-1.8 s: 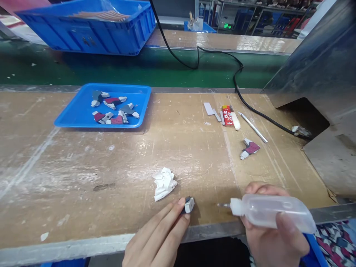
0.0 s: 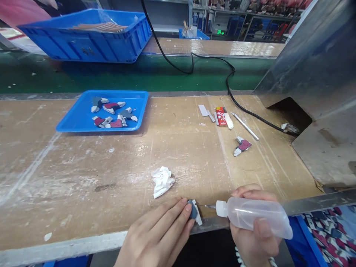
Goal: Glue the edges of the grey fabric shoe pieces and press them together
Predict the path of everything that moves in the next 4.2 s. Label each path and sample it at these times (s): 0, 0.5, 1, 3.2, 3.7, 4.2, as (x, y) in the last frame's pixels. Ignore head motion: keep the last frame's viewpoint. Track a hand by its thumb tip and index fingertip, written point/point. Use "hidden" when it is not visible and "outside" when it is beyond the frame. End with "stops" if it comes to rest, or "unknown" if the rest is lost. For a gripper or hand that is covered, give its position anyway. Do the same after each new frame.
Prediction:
clear plastic glue bottle: (255, 216) (251, 222) (240, 224) (246, 185) stops
grey and maroon shoe piece: (194, 211) (192, 207) (191, 204) outside outside outside
right hand: (256, 217)/(247, 202) (248, 221)/(242, 207) (230, 223)/(234, 204) outside/(200, 260) outside unknown

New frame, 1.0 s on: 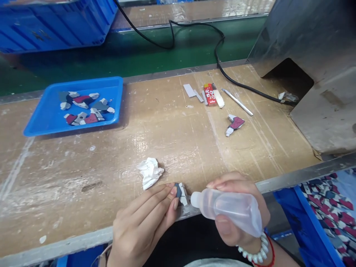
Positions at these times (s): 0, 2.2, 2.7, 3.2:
clear plastic glue bottle: (228, 208) (235, 167) stops
grey and maroon shoe piece: (180, 193) outside outside outside
right hand: (213, 212)/(218, 191) outside/(191, 244) outside/(196, 265) unknown

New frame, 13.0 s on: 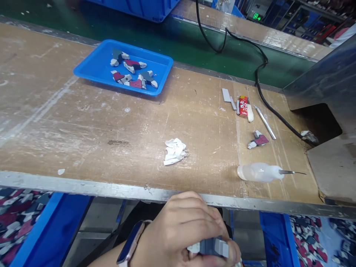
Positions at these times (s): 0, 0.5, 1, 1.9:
grey and maroon shoe piece: (209, 247) (211, 244) (218, 242) (205, 232)
left hand: (228, 266)/(232, 242) outside/(231, 240) outside/(238, 220) (186, 220)/(195, 216)

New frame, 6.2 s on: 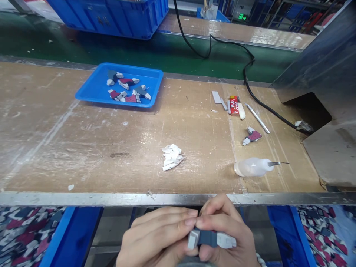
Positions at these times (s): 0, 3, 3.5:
grey and maroon shoe piece: (252, 136) outside hidden
right hand: (198, 265)/(195, 225) outside/(261, 230) unknown

